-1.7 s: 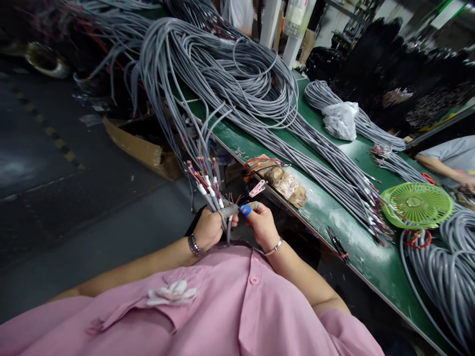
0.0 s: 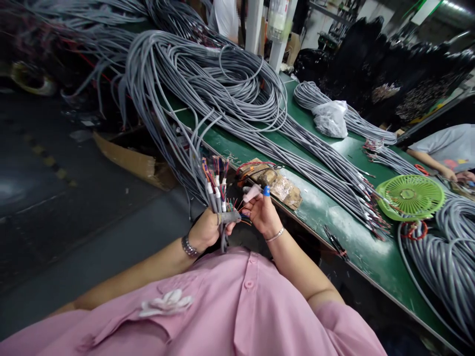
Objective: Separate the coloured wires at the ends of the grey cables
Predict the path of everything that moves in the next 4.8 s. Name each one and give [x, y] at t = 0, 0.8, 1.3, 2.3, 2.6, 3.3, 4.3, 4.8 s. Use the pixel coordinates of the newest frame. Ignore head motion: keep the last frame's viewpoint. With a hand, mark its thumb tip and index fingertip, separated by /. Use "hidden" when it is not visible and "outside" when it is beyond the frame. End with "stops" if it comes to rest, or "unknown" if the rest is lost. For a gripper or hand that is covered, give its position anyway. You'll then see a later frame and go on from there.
right hand: [265, 186]/[250, 194] [260, 188]/[252, 193] [260, 188]/[251, 191] [262, 186]/[249, 192] [260, 186]/[252, 189] [264, 187]/[250, 191] [245, 213]/[245, 213] [256, 202]/[251, 207]

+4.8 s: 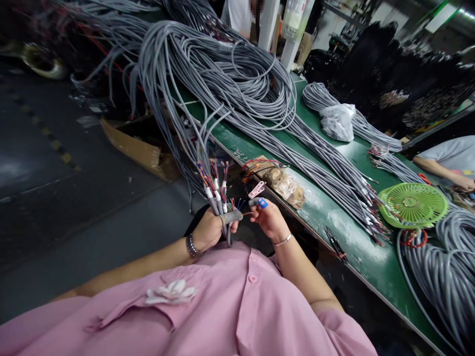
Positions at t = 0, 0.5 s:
bunch of grey cables with coloured wire ends: [219, 202] [223, 190]
left hand: [240, 214]/[236, 219] [244, 204]/[243, 205]
right hand: [261, 199]/[255, 203] [266, 187]/[257, 194]

